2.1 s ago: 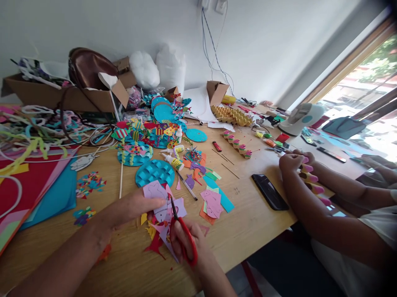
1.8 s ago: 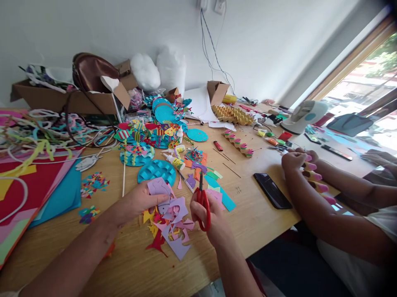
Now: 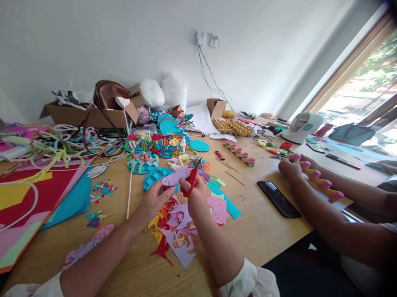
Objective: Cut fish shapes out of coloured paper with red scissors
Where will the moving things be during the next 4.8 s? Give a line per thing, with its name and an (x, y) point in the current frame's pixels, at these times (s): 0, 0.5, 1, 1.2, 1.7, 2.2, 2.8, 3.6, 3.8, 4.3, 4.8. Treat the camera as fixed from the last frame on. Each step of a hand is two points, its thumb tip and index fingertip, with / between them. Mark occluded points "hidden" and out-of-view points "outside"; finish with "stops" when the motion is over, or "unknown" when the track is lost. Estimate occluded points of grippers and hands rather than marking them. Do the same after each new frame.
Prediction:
red-handled scissors: (192, 177) (188, 183) (171, 206) (170, 208) (172, 210) (174, 209) (176, 209) (178, 212) stops
purple paper fish: (176, 177) (162, 170) (158, 163) (160, 166) (163, 170) (166, 171) (168, 171) (176, 174) (178, 176) (178, 180) (177, 183)
left hand: (176, 186)/(175, 185) (167, 178)/(166, 181) (164, 172)/(164, 172) (166, 175)/(167, 172) (171, 178)/(168, 166) (174, 181)/(172, 180) (173, 179)/(171, 175) (171, 177)/(172, 180) (168, 175)/(170, 180) (168, 173)/(170, 181) (169, 173)/(167, 183)
right hand: (181, 179)/(186, 181) (178, 178)/(177, 190) (163, 195)/(165, 214) (162, 198)/(163, 215) (163, 200)/(161, 211) (165, 199)/(160, 210) (167, 199)/(168, 216) (170, 202)/(175, 223) (167, 202)/(175, 223) (166, 204)/(174, 224) (164, 207)/(174, 225)

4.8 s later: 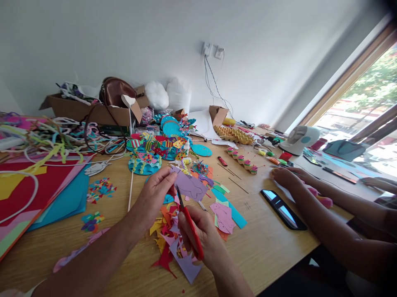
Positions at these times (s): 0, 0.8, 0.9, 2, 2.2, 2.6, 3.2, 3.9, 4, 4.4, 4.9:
red-handled scissors: (187, 218) (187, 217) (189, 216) (193, 220) stops
purple paper fish: (189, 185) (187, 181) (187, 179) (184, 178) (184, 178) (184, 179) (184, 180) (184, 182) (185, 182) (181, 183) (183, 185)
left hand: (181, 173)/(177, 184) (180, 174)/(175, 178) (182, 176)/(175, 177) (193, 186)/(190, 185) (193, 186)/(191, 185) (195, 187)/(189, 186) (198, 190)/(192, 187) (198, 190)/(191, 189) (198, 190)/(192, 188) (193, 185)/(190, 184) (194, 188)/(193, 187)
right hand: (173, 211)/(183, 232) (174, 209)/(181, 230) (180, 207)/(182, 229) (189, 207)/(182, 227) stops

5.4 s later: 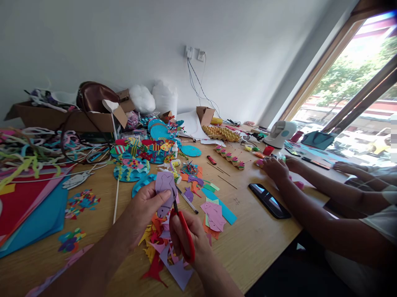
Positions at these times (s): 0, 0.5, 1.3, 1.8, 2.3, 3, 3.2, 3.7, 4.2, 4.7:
red-handled scissors: (180, 224) (180, 225) (178, 223) (178, 223) (177, 223) (176, 223) (176, 224) (183, 230) (182, 235) (183, 235)
purple paper fish: (165, 190) (166, 191) (162, 192) (163, 193) (162, 196) (159, 198) (160, 201) (171, 202) (174, 205) (177, 205)
left hand: (178, 190)/(175, 190) (178, 191)/(176, 191) (175, 189)/(177, 188) (176, 190)/(176, 189) (174, 188)/(172, 193) (173, 186)/(169, 188) (172, 187)/(169, 189) (174, 190)/(169, 190) (176, 193)/(170, 195) (179, 193)/(171, 197)
right hand: (172, 212)/(174, 237) (171, 214)/(173, 236) (168, 214)/(173, 236) (169, 214)/(175, 237) (168, 214)/(172, 236) (164, 216)/(172, 238) (166, 216)/(171, 237) (171, 211)/(171, 235) (172, 214)/(163, 234) (172, 215)/(171, 236)

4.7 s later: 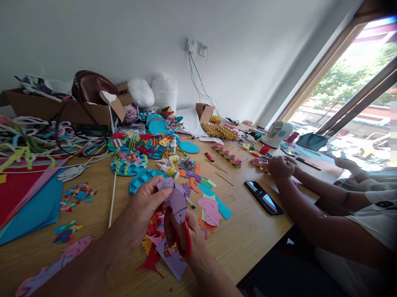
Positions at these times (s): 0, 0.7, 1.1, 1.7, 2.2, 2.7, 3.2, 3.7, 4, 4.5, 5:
red-handled scissors: (181, 229) (180, 227) (180, 226) (182, 231) (181, 224) (180, 221) (178, 221) (174, 223) (174, 222) (172, 223) (170, 224)
purple paper fish: (176, 199) (178, 198) (179, 198) (176, 203) (172, 204) (169, 208) (162, 209) (154, 211) (155, 213) (148, 217) (141, 217)
left hand: (178, 188)/(170, 191) (180, 189)/(172, 192) (179, 188)/(172, 192) (178, 187)/(170, 195) (175, 187)/(170, 195) (174, 187)/(169, 195) (171, 188)/(165, 195) (169, 191)/(160, 199) (168, 194)/(161, 201) (165, 196)/(157, 202) (161, 197)/(151, 202)
right hand: (170, 208)/(169, 229) (171, 206)/(169, 231) (170, 205)/(171, 231) (169, 207)/(171, 234) (172, 208)/(168, 230) (171, 208)/(167, 230) (168, 209)/(169, 232) (161, 212)/(169, 235) (163, 214)/(167, 234) (159, 215)/(169, 237) (156, 218)/(168, 238)

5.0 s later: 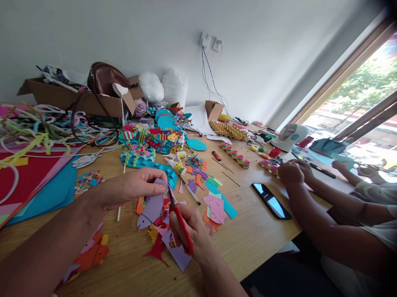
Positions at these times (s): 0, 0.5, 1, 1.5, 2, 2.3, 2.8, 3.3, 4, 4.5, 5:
red-handled scissors: (178, 216) (178, 216) (182, 215) (181, 214) (179, 215) (177, 215) (189, 203) (175, 194) (178, 199) stops
purple paper fish: (152, 206) (150, 193) (157, 192) (158, 192) (153, 191) (153, 187) (172, 167) (156, 161) (159, 163) stops
left hand: (172, 189)/(161, 193) (176, 186)/(166, 189) (180, 183)/(172, 189) (179, 183)/(173, 188) (176, 185)/(169, 188) (172, 183)/(167, 185) (167, 174)/(171, 171) (170, 165)/(167, 172) (172, 169)/(170, 174) stops
right hand: (165, 209)/(175, 230) (168, 209)/(173, 229) (172, 207)/(174, 225) (172, 205)/(176, 225) (167, 206)/(177, 228) (167, 208)/(176, 229) (186, 189)/(179, 210) (167, 183)/(170, 204) (166, 187)/(173, 208) (167, 191)/(172, 209) (167, 190)/(173, 208)

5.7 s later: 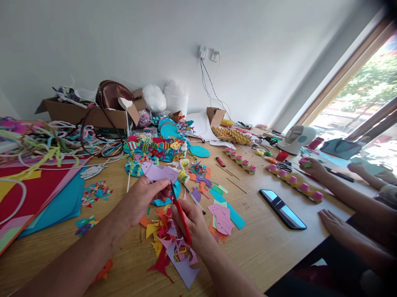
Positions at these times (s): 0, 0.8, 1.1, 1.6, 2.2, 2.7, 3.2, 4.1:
red-handled scissors: (180, 210) (180, 210) (178, 209) (201, 194) (191, 200) (190, 209) (183, 212) (185, 213)
purple paper fish: (160, 173) (161, 174) (157, 171) (173, 186) (171, 200) (159, 193) (156, 190) (157, 188)
left hand: (174, 181)/(173, 184) (175, 181)/(173, 185) (170, 176)/(165, 180) (186, 195)/(183, 196) (174, 198)/(173, 202) (172, 187)/(168, 190) (168, 180)/(165, 179) (171, 183)/(167, 180)
right hand: (169, 204)/(177, 221) (170, 204)/(177, 220) (170, 206)/(179, 220) (183, 197)/(189, 194) (177, 205)/(182, 202) (182, 201)/(184, 222) (174, 207)/(180, 227) (176, 209)/(178, 228)

